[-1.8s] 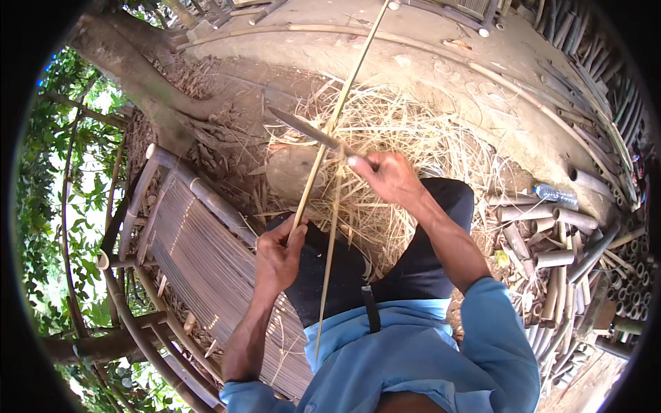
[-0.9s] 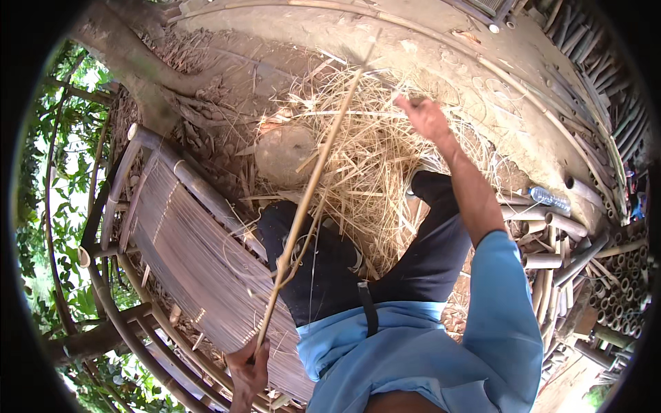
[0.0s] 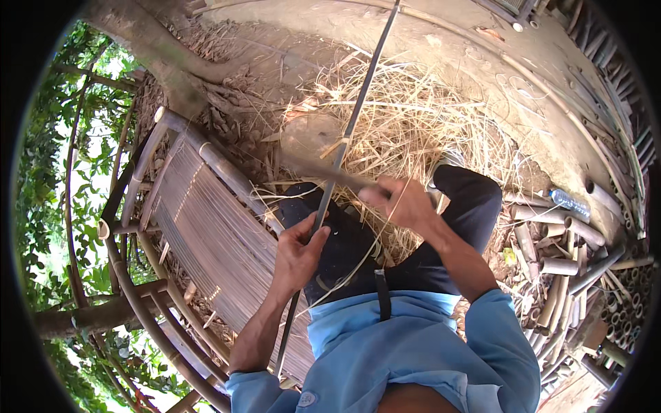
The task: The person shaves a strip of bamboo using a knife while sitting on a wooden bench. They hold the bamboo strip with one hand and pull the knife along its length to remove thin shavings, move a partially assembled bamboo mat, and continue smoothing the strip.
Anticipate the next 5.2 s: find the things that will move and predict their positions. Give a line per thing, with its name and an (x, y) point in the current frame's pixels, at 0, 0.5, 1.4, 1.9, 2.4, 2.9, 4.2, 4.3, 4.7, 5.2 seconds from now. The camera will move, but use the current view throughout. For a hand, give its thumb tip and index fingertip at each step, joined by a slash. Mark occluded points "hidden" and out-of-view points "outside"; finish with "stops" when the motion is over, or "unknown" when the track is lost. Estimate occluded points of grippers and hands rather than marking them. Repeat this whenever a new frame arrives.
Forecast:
long thin bamboo strip: (336, 167) (341, 175) (356, 218) (339, 173) (339, 183) (349, 187) (341, 183) (340, 178) (361, 206) (271, 208)
large knife with dark handle: (341, 179) (353, 148) (442, 68) (361, 178) (343, 164) (354, 151) (339, 159) (348, 152) (450, 57) (404, 127)
left hand: (326, 232)/(327, 220) (330, 243)/(332, 234) (300, 328)/(303, 322) (329, 238)/(334, 224) (326, 248)/(331, 239) (315, 290)/(322, 281) (313, 270)/(318, 261) (308, 277)/(314, 268) (291, 335)/(286, 322) (219, 257)/(201, 247)
right hand: (364, 195)/(384, 194) (375, 181)/(396, 184) (450, 86)/(457, 108) (363, 207)/(382, 198) (356, 232)/(380, 217) (373, 189)/(397, 180) (368, 178)/(386, 171) (381, 162)/(395, 162) (457, 75)/(469, 104) (383, 122)/(382, 127)

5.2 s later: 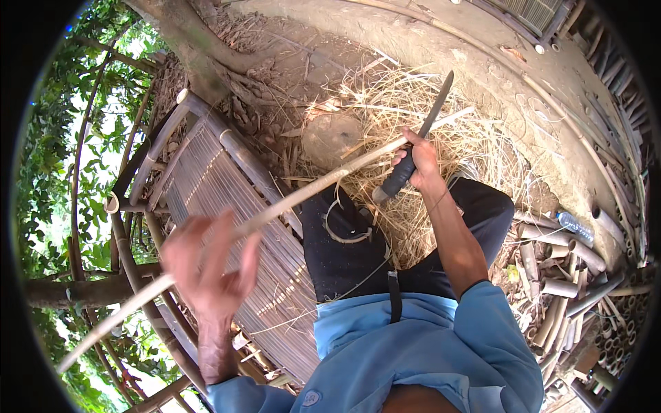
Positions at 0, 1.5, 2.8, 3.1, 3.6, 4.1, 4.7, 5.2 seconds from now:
long thin bamboo strip: (289, 202) (310, 249) (293, 235) (278, 232) (267, 230) (272, 166) (295, 175) (301, 188)
large knife with dark handle: (421, 134) (278, 276) (378, 196) (345, 220) (259, 280) (339, 168) (356, 157) (340, 140)
left hand: (236, 246)/(218, 235) outside outside outside/(181, 409) outside/(160, 398) (151, 252)/(191, 201) (133, 182)/(156, 176) (137, 153)/(159, 159)
right hand: (402, 128)/(399, 133) (352, 305)/(352, 261) (385, 213)/(392, 207) (337, 250)/(345, 241) (323, 265)/(328, 259) (360, 193)/(364, 184) (366, 171)/(372, 165) (356, 160)/(362, 160)

